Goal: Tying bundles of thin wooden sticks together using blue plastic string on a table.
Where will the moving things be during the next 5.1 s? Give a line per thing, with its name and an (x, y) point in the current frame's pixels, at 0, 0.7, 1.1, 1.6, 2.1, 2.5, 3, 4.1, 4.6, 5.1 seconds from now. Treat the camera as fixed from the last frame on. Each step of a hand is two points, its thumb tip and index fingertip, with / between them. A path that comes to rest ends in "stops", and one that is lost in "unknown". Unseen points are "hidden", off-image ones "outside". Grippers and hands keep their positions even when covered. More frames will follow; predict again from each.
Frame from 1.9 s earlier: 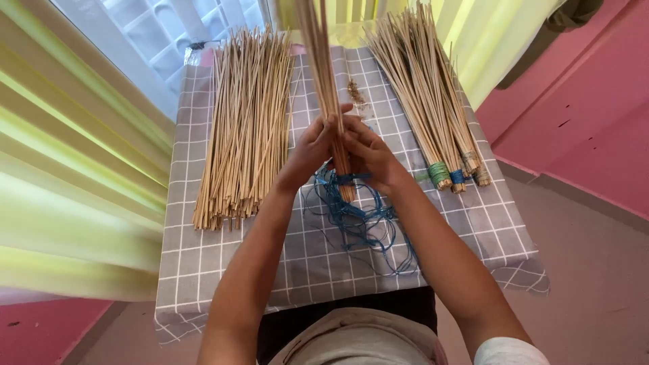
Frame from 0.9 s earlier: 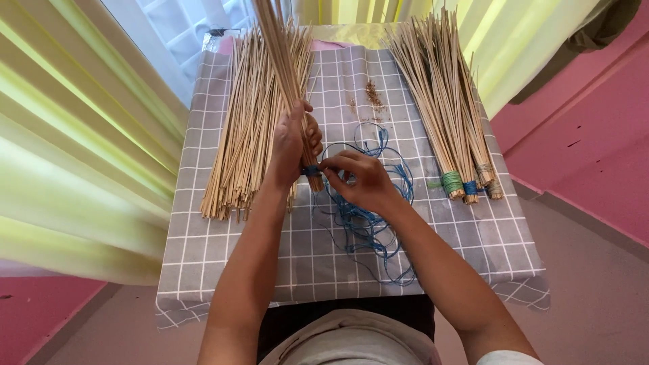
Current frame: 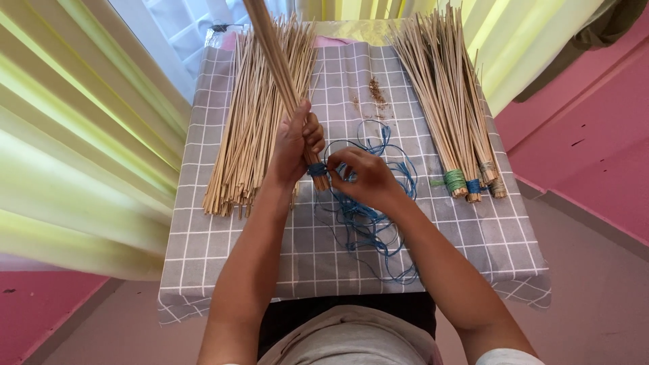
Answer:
stick bundle with blue tie: (281, 71) (211, 75) (227, 69) (247, 70) (204, 72) (241, 60) (251, 68) (270, 92) (277, 93) (281, 93)
pile of loose wooden sticks: (256, 124) (256, 124) (256, 124) (256, 124) (256, 124) (256, 124) (256, 124) (256, 124) (256, 124) (298, 112)
blue plastic tie string: (318, 169) (363, 144) (365, 154) (354, 170) (362, 167) (361, 165) hidden hidden hidden hidden
left hand: (305, 98)/(308, 117) (312, 105)/(316, 114) (324, 111)/(328, 117) (339, 121)/(345, 128) (300, 101)/(305, 116) (299, 101)/(299, 121) (267, 119)/(256, 131) (268, 133)/(241, 126) (264, 130)/(248, 126) (282, 130)/(256, 109)
right hand: (326, 171)/(326, 165) (377, 139)/(376, 133) (384, 141)/(379, 137) (351, 147)/(346, 127) (364, 147)/(354, 137) (373, 136)/(364, 157) (368, 132)/(370, 159) (366, 133)/(373, 164) stops

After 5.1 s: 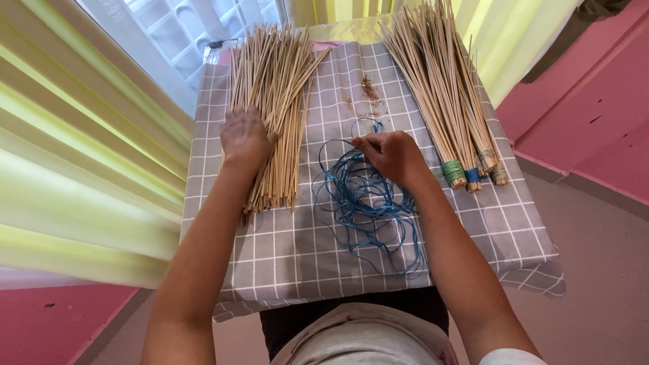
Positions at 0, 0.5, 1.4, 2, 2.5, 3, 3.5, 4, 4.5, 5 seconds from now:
left hand: (278, 137)/(251, 119) (280, 136)/(279, 121) (278, 125)/(280, 108) (286, 123)/(277, 114) (313, 131)/(288, 110) (305, 129)/(306, 123) (302, 134)/(300, 121) (327, 134)/(305, 117) (325, 138)/(314, 120) (315, 234)/(312, 185)
right hand: (353, 135)/(365, 162) (354, 137)/(368, 163) (354, 139)/(361, 154) (353, 141)/(360, 155) (352, 142)/(359, 154) (353, 143)/(360, 155) (350, 140)/(353, 139) stops

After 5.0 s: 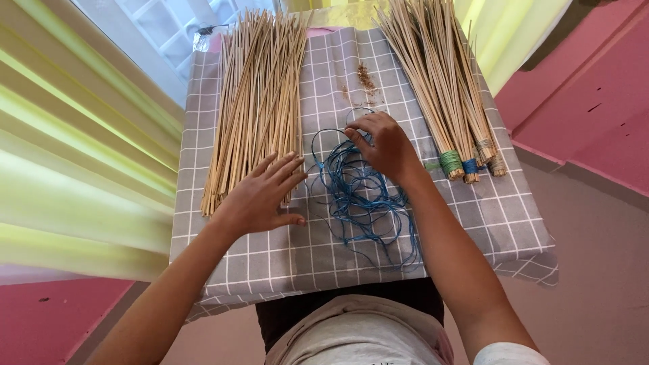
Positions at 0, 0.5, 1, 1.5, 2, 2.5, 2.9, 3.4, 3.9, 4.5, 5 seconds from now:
left hand: (309, 227)/(306, 176) (306, 194)/(300, 175) (308, 193)/(300, 172) (236, 233)/(210, 169) (255, 222)/(239, 159) (256, 216)/(248, 163) (256, 211)/(252, 160) (266, 217)/(266, 170) (265, 197)/(263, 167) (289, 179)/(289, 158) (318, 126)/(321, 111)
right hand: (347, 130)/(347, 127) (347, 131)/(347, 128) (346, 131)/(346, 129) (345, 133)/(346, 129) (344, 133)/(344, 130) (345, 134)/(344, 131) (344, 136)/(345, 132) (345, 136)/(345, 133) (345, 136)/(345, 132) (346, 136)/(346, 132) (323, 157)/(321, 134)

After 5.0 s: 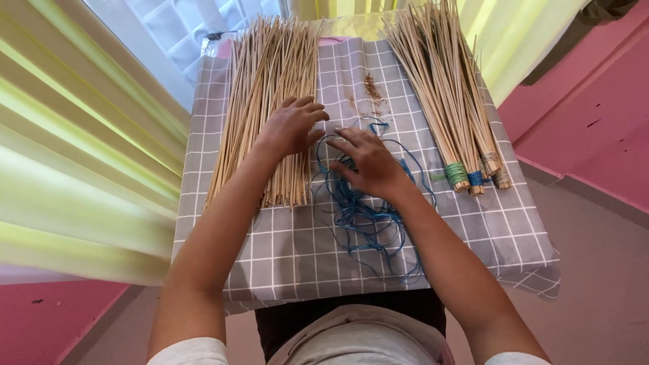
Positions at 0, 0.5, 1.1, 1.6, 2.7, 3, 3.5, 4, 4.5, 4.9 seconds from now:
stick bundle with green tie: (427, 103) (427, 103) (427, 103) (427, 103) (427, 103) (427, 103) (427, 103) (426, 99) (416, 89) (399, 85)
green plastic tie string: (456, 173) (456, 173) (456, 173) (456, 173) (456, 173) hidden hidden hidden hidden (420, 178)
left hand: (324, 134)/(327, 120) (312, 137)/(311, 124) (297, 117)/(299, 108) (289, 115)/(286, 106) (312, 148)/(313, 142) (317, 145)/(321, 141) (329, 142)/(339, 128) (333, 144)/(343, 130) stops
right hand: (329, 165)/(327, 142) (334, 159)/(337, 161) (338, 147)/(339, 143) (342, 145)/(343, 143) (397, 113)/(399, 114) (433, 120)/(450, 114) (433, 124)/(453, 118) (430, 130)/(446, 121) (422, 125)/(434, 121) (404, 120)/(408, 124)

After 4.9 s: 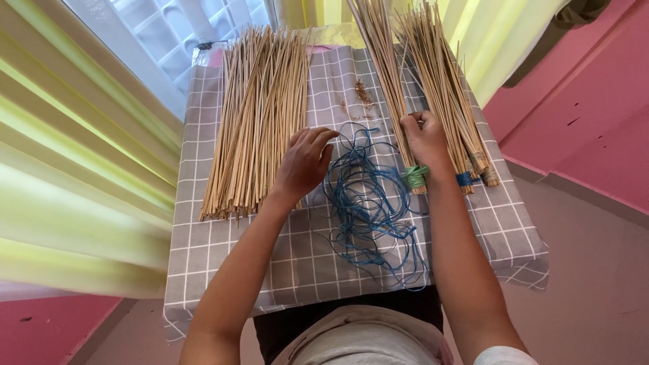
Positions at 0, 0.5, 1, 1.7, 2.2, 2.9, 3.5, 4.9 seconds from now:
stick bundle with green tie: (390, 89) (403, 82) (416, 79) (365, 90) (299, 85) (305, 83) (268, 89) (283, 96)
green plastic tie string: (415, 177) (411, 174) (416, 171) (360, 194) (314, 185) (303, 190) (319, 176) (316, 186)
left hand: (332, 147)/(339, 136) (350, 158)/(343, 137) (377, 163)/(349, 135) (345, 112)/(371, 109) (304, 107)/(317, 111) (310, 111)/(319, 119) (295, 104)/(297, 114) (305, 108)/(312, 133)
right hand: (397, 123)/(401, 126) (411, 105)/(408, 106) (425, 101)/(411, 101) (368, 126)/(364, 119) (340, 148)/(340, 148) (315, 185)/(309, 180) (326, 177)/(327, 168) (329, 184)/(322, 178)

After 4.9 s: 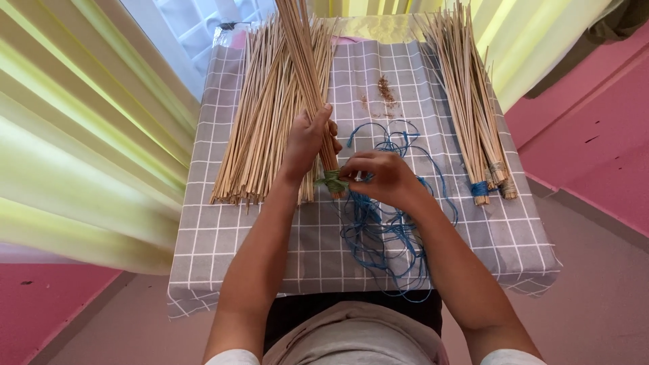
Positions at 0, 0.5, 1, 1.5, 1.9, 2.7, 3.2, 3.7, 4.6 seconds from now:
stick bundle with green tie: (309, 86) (307, 87) (311, 88) (312, 95) (312, 96) (303, 100) (277, 86) (213, 92) (237, 60)
green plastic tie string: (334, 181) (335, 181) (334, 178) (331, 175) (326, 173) (339, 162) (377, 140) (394, 126) (402, 160)
left hand: (329, 101)/(333, 126) (328, 104)/(328, 119) (330, 107)/(330, 118) (329, 107)/(333, 116) (325, 105)/(330, 114) (317, 100)/(324, 107) (311, 96)/(323, 98) (280, 92)/(289, 90) (314, 92)/(325, 88)
right hand: (345, 180)/(338, 173) (344, 185)/(341, 172) (350, 182)/(344, 172) (348, 177)/(342, 169) (343, 174)/(336, 160) (361, 148)/(359, 145) (394, 131)/(394, 127) (432, 129)/(435, 125) (383, 157)/(390, 125)

